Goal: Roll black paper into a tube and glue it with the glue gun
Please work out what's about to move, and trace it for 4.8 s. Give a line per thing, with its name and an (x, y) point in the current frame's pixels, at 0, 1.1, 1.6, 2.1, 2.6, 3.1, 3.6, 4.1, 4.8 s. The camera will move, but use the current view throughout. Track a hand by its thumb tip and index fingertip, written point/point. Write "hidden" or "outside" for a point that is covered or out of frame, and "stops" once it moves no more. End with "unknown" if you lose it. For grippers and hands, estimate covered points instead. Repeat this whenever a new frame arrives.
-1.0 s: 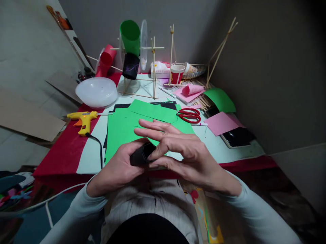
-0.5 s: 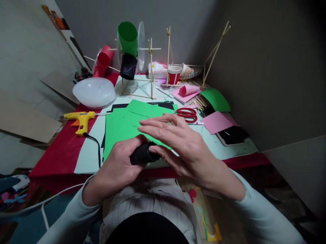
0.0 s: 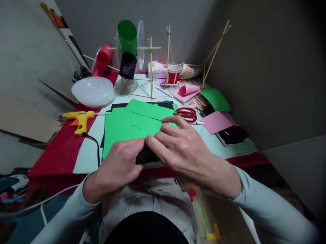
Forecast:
black paper tube: (146, 155) (148, 150) (147, 155) (150, 161) (149, 159) (143, 118) (146, 113) (148, 101) (142, 105)
left hand: (137, 157)/(142, 158) (140, 153)/(141, 156) (157, 166)/(152, 165) (167, 180)/(156, 177) (167, 178)/(155, 174) (156, 133)/(145, 128) (153, 119)/(150, 110) (141, 98)/(144, 98) (138, 104)/(141, 108)
right hand: (157, 140)/(153, 147) (152, 150)/(151, 157) (156, 168)/(156, 159) (157, 163)/(159, 164) (165, 153)/(157, 148) (147, 109)/(140, 114) (153, 107)/(146, 108) (158, 102)/(158, 104) (155, 100)/(150, 106)

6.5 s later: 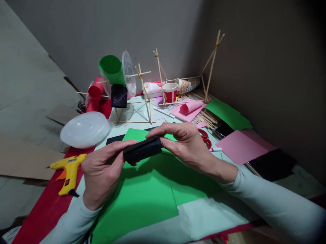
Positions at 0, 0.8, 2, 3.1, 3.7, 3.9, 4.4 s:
black paper tube: (143, 150) (144, 143) (143, 150) (139, 157) (143, 155) (144, 159) (138, 161)
left hand: (128, 147)/(137, 144) (136, 144)/(136, 138) (135, 149)/(137, 155) (132, 153)/(137, 151) (133, 156)/(139, 154) (135, 158)/(140, 157) (126, 156)/(133, 147)
right hand: (155, 139)/(147, 139) (156, 137)/(152, 130) (151, 139)/(152, 142) (147, 145)/(149, 145) (150, 140)/(147, 139) (150, 140)/(147, 142) (152, 144)/(143, 139)

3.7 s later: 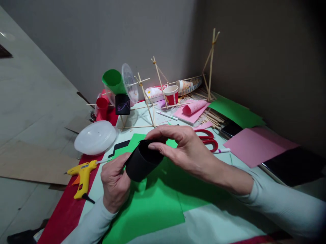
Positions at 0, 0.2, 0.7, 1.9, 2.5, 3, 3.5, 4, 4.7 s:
black paper tube: (144, 160) (144, 163) (139, 166) (147, 152) (144, 151) (141, 160) (144, 151) (143, 152) (141, 155)
left hand: (135, 160)/(141, 159) (137, 162)/(143, 162) (129, 161)/(134, 152) (137, 151)/(140, 143) (135, 149)/(135, 158) (127, 148)/(132, 148) (132, 153)/(137, 157) (115, 144)/(121, 143) (129, 148)/(130, 158)
right hand: (149, 145)/(145, 144) (147, 145)/(145, 147) (150, 148)/(142, 144) (158, 142)/(155, 149) (147, 146)/(152, 153) (144, 170)/(150, 172) (146, 163)/(146, 167) (146, 164)/(151, 168) (145, 157)/(157, 163)

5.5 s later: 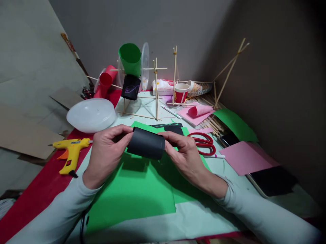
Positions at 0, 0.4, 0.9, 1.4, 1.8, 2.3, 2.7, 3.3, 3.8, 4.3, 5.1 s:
black paper tube: (146, 144) (151, 147) (155, 147) (154, 148) (157, 146) (159, 149) (156, 150) (156, 148) (137, 141) (141, 133) (154, 150)
left hand: (134, 134)/(136, 136) (133, 135)/(145, 140) (135, 137)/(141, 143) (137, 137)/(141, 146) (139, 139)/(147, 142) (140, 141)/(151, 148) (141, 141)/(147, 147) (138, 140)/(146, 141) (143, 140)/(132, 129) (144, 143)/(138, 140) (131, 127)/(132, 125)
right hand: (161, 140)/(152, 139) (163, 139)/(155, 138) (163, 140)/(158, 135) (172, 144)/(164, 142) (172, 142)/(166, 138) (172, 141)/(169, 143) (172, 143)/(169, 144) (168, 142)/(171, 135) (170, 131)/(167, 142) (160, 142)/(154, 140) (161, 155)/(165, 162)

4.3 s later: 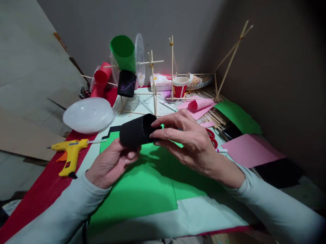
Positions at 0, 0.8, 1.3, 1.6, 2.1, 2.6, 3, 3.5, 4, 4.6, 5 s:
black paper tube: (138, 131) (154, 148) (149, 145) (154, 148) (153, 147) (152, 147) (150, 143) (151, 141) (162, 157) (169, 169) (158, 144)
left hand: (141, 141)/(136, 138) (128, 125)/(129, 123) (152, 151)/(158, 154) (153, 153)/(155, 156) (148, 156)/(149, 158) (151, 155)/(155, 155) (148, 152)/(149, 153) (137, 139)/(139, 141) (145, 151)/(148, 156) (153, 163)/(158, 167) (147, 153)/(157, 152)
right hand: (158, 140)/(151, 138) (161, 153)/(165, 159) (156, 155)/(152, 153) (166, 143)/(167, 130) (154, 159)/(153, 148) (155, 158)/(153, 147) (157, 151)/(154, 134) (163, 142)/(154, 129) (166, 142)/(155, 143) (164, 150)/(164, 162) (171, 130)/(167, 129)

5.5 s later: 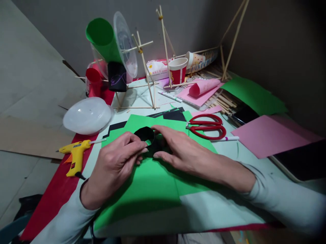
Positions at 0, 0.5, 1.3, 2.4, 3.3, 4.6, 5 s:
black paper tube: (149, 141) (148, 142) (147, 144) (143, 144) (150, 120) (148, 121) (142, 125)
left hand: (142, 148)/(153, 149) (143, 148)/(151, 151) (137, 170)/(152, 166) (135, 150)/(146, 155) (143, 131)/(143, 136) (149, 138)/(146, 145) (139, 139)/(135, 151)
right hand: (154, 155)/(150, 129) (159, 156)/(148, 129) (151, 138)/(148, 128) (147, 157)/(148, 152) (164, 115)/(167, 121) (162, 123)/(159, 127) (160, 121)/(161, 123)

